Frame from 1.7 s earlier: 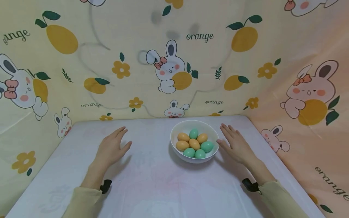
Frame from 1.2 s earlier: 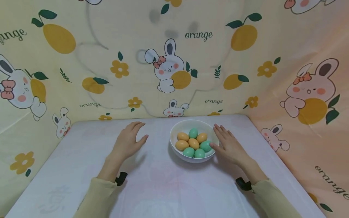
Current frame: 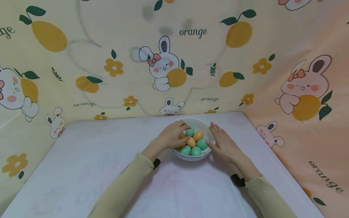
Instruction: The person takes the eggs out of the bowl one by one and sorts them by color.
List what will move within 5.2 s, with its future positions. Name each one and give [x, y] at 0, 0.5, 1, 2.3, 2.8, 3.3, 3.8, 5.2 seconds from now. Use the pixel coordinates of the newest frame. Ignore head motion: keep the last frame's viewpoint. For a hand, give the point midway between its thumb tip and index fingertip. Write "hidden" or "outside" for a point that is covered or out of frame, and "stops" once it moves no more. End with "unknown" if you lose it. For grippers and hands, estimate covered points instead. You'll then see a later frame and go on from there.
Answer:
orange egg: [198, 136] [198, 136] [199, 135] [196, 135] [194, 132] [188, 129] [176, 126] [125, 132]
left hand: [193, 134] [202, 135] [205, 137] [203, 135] [201, 132] [194, 129] [182, 126] [130, 131]

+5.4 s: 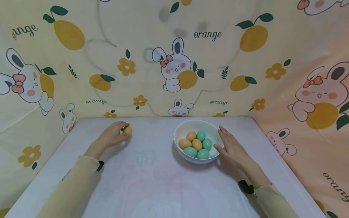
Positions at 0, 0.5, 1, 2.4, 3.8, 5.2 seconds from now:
orange egg: [127, 131] [115, 131] [111, 132] stops
left hand: [133, 130] [121, 131] [116, 132] [120, 126] [185, 128] [204, 145]

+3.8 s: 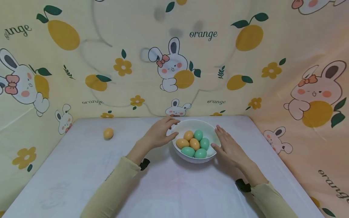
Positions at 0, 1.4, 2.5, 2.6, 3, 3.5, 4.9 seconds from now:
orange egg: [195, 144] [196, 145] [195, 145] [195, 145] [196, 143] [193, 134] [146, 124]
left hand: [182, 128] [201, 145] [200, 146] [200, 146] [201, 143] [197, 136] [150, 124]

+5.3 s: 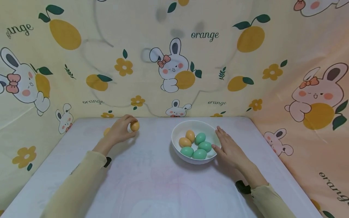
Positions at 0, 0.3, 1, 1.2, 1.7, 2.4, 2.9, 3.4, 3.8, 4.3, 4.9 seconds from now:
orange egg: [135, 127] [127, 128] [119, 132] stops
left hand: [140, 127] [132, 129] [124, 132] [123, 133] [122, 134] [124, 133] [135, 126] [157, 123] [176, 124] [192, 130] [197, 135]

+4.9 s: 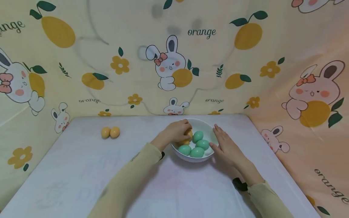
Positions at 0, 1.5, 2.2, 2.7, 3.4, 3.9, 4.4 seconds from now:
orange egg: [189, 134] [191, 136] [191, 132] [185, 126] [167, 122] [151, 124] [138, 128]
left hand: [195, 134] [196, 137] [196, 133] [189, 127] [171, 123] [156, 125] [143, 129]

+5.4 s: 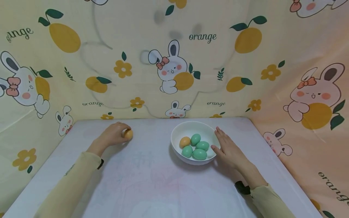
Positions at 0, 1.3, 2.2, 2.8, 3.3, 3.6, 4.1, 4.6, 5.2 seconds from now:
left hand: [133, 135] [131, 135] [143, 128] [165, 127] [183, 129] [191, 132] [191, 137] [190, 141] [190, 142]

